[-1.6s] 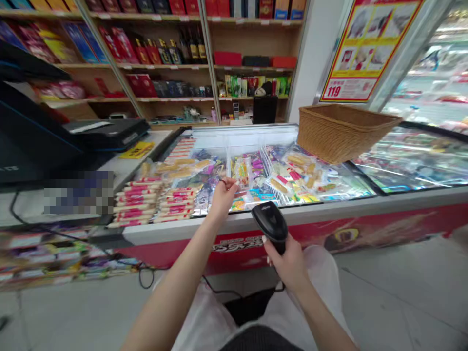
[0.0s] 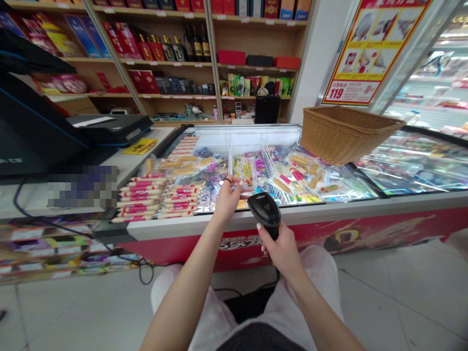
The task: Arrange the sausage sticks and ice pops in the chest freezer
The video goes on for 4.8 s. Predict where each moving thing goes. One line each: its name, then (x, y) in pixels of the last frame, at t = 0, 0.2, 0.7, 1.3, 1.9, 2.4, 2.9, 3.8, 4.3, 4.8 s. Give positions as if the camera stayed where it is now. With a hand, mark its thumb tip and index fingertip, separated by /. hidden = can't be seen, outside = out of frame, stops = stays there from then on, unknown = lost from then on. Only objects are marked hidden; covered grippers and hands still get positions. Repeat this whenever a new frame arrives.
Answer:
black barcode scanner: (265, 211) (265, 209) (265, 211) (265, 210) (263, 212) (267, 217) (275, 223) (285, 222) (266, 218) (264, 216)
clear packet with yellow snack: (245, 173) (245, 172) (245, 172) (235, 175) (238, 176) (239, 176) hidden hidden hidden hidden
clear packet with yellow snack: (282, 185) (282, 185) (282, 185) (282, 185) (282, 185) (282, 185) (282, 185) (283, 175) (244, 178) (244, 177)
left hand: (244, 183)/(239, 183) (244, 183)/(239, 183) (245, 183)/(239, 183) (243, 180)/(232, 176) (246, 184)/(239, 173) (242, 182)/(239, 172) (197, 156)/(189, 165) (273, 182)/(277, 179) (243, 177)/(241, 177) (243, 177)/(240, 177)
right hand: (259, 225)/(262, 228) (259, 223)/(262, 227) (259, 225)/(263, 228) (259, 226)/(263, 230) (259, 228)/(260, 227) (263, 233)/(265, 234) (269, 239)/(273, 242) (278, 239)/(280, 243) (263, 236)/(263, 232) (261, 233)/(261, 232)

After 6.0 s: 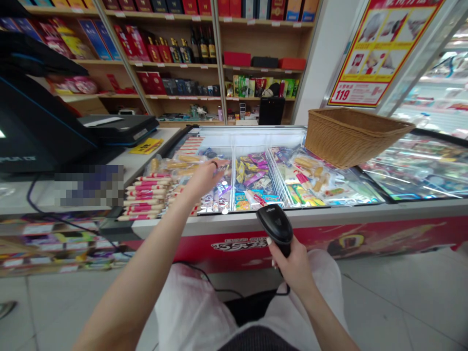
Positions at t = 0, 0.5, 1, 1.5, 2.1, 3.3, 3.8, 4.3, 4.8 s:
black barcode scanner: (275, 224) (280, 222) (269, 218) (262, 220) (270, 225) (310, 226) (309, 226) (293, 224) (277, 219)
red-labeled sausage stick: hidden (251, 191) (248, 186) (249, 189) (213, 178) hidden hidden hidden hidden
red-labeled sausage stick: (299, 177) (299, 177) (299, 177) (299, 177) (299, 177) (299, 177) (292, 180) (267, 190) (260, 194)
left hand: (228, 173)/(227, 166) (251, 192)/(252, 192) (243, 184)/(245, 188) (244, 187)/(245, 190) (216, 180)/(219, 174) (289, 187)/(297, 185) (288, 182)/(291, 181) (262, 189)/(261, 192) (252, 195)/(254, 194)
right hand: (269, 240)/(271, 242) (273, 238)/(276, 240) (265, 235)/(266, 235) (262, 240)/(262, 233) (268, 244)/(268, 240) (301, 240)/(302, 248) (301, 241)/(300, 245) (287, 239)/(287, 240) (272, 233)/(272, 231)

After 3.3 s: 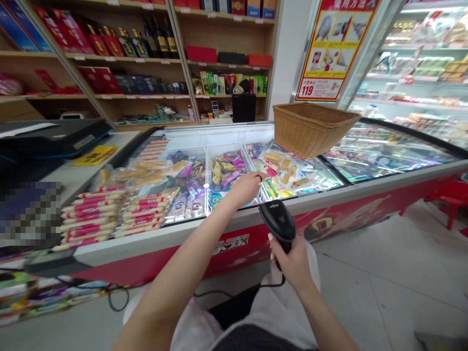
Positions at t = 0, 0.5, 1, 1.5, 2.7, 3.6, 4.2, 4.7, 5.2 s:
black barcode scanner: (278, 220) (277, 220) (262, 221) (247, 218) (247, 226) (272, 220) (266, 220) (256, 221) (246, 220)
red-labeled sausage stick: (270, 173) (261, 177) (236, 190) (228, 196) (98, 203) hidden hidden hidden hidden
red-labeled sausage stick: hidden hidden hidden hidden hidden (270, 169) (260, 172) (227, 194) (216, 196)
left hand: (258, 184)/(267, 181) (258, 180)/(261, 178) (232, 190)/(232, 193) (221, 198)/(224, 196) (120, 205)/(130, 202) (265, 168)/(269, 166) (260, 173)/(259, 170) (227, 197)/(225, 195) (215, 198)/(218, 196)
right hand: (270, 236)/(272, 243) (270, 236)/(271, 241) (256, 238)/(257, 238) (242, 234)/(243, 232) (240, 244)/(246, 245) (266, 235)/(268, 237) (261, 236)/(262, 237) (251, 237)/(253, 237) (241, 237)/(244, 234)

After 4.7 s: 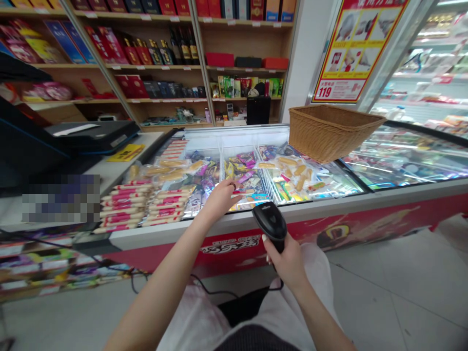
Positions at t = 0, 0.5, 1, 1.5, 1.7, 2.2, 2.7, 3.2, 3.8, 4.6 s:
black barcode scanner: (270, 221) (260, 219) (254, 219) (260, 225) (258, 227) (261, 226) (271, 225) (273, 223) (253, 222) (255, 225)
red-labeled sausage stick: (242, 193) (231, 194) (230, 196) (216, 191) (182, 187) (174, 188) hidden hidden hidden hidden
clear packet with yellow snack: (267, 166) (267, 166) (267, 166) (267, 166) (267, 166) (267, 166) (265, 165) (256, 158) (230, 180) (227, 176)
left hand: (241, 196)/(240, 194) (230, 196)/(233, 194) (230, 197)/(233, 194) (214, 192)/(217, 190) (177, 189)/(179, 186) (175, 187)/(179, 191) (257, 170)/(262, 160) (255, 167)/(254, 166) (232, 183)/(233, 183) (228, 182)/(229, 178)
right hand: (265, 236)/(266, 237) (255, 236)/(257, 233) (250, 236)/(251, 232) (254, 242)/(257, 241) (253, 244)/(257, 244) (255, 243)/(259, 243) (266, 240)/(267, 238) (268, 239)/(270, 238) (249, 240)/(250, 237) (250, 243)/(253, 241)

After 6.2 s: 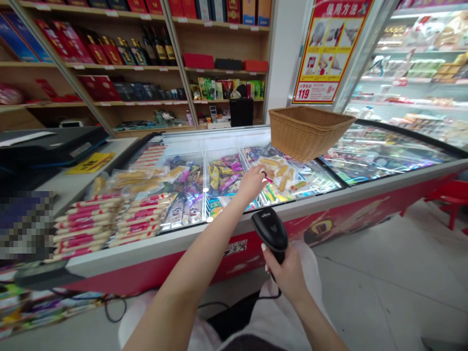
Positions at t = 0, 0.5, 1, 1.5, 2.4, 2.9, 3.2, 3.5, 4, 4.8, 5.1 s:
black barcode scanner: (270, 229) (267, 227) (243, 223) (230, 212) (243, 233) (249, 233) (258, 232) (261, 231) (250, 229) (250, 227) (251, 232)
clear packet with yellow snack: (268, 173) (247, 165) (216, 193) (212, 192) (168, 171) hidden hidden hidden hidden hidden hidden
red-labeled sausage stick: hidden hidden (262, 198) (262, 198) (262, 198) (262, 198) (262, 197) (252, 196) (220, 199) (218, 198) (202, 197)
left hand: (268, 181)/(272, 175) (246, 165)/(248, 164) (205, 187)/(202, 189) (208, 190)/(207, 190) (170, 168)/(173, 165) (189, 173)/(194, 167) (261, 201)/(258, 196) (250, 198)/(252, 195) (224, 204)/(226, 200) (219, 198)/(222, 197) (194, 199)/(200, 194)
right hand: (264, 246)/(265, 248) (261, 245)/(262, 246) (239, 242)/(241, 239) (228, 231)/(229, 227) (237, 253)/(241, 251) (244, 253)/(247, 250) (252, 253)/(254, 251) (255, 250)/(256, 250) (244, 247)/(247, 244) (242, 243)/(247, 247) (242, 250)/(248, 254)

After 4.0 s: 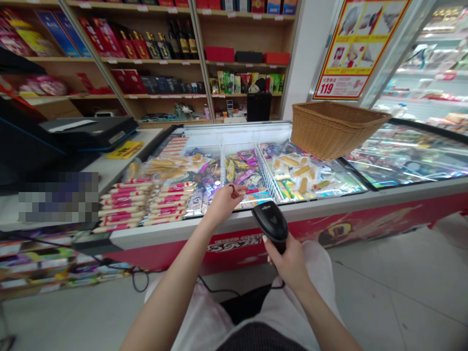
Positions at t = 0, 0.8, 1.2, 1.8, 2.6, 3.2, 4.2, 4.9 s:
black barcode scanner: (271, 221) (272, 220) (272, 224) (269, 226) (290, 223) (282, 224) (256, 215) (254, 212)
red-labeled sausage stick: (243, 190) (242, 189) (227, 187) (169, 188) hidden hidden hidden hidden
clear packet with yellow snack: hidden hidden hidden (281, 162) (288, 161) (257, 172) (240, 176) (230, 170)
left hand: (245, 195)/(247, 192) (242, 189)/(243, 188) (219, 188)/(223, 184) (164, 187)/(170, 189) (283, 173)/(280, 162) (252, 173)/(252, 170) (237, 187)/(230, 187) (231, 184)/(223, 185)
right hand: (266, 238)/(267, 236) (264, 234)/(267, 238) (264, 240)/(269, 246) (262, 243)/(267, 246) (283, 239)/(286, 245) (275, 241)/(278, 246) (252, 231)/(254, 232) (249, 229)/(252, 230)

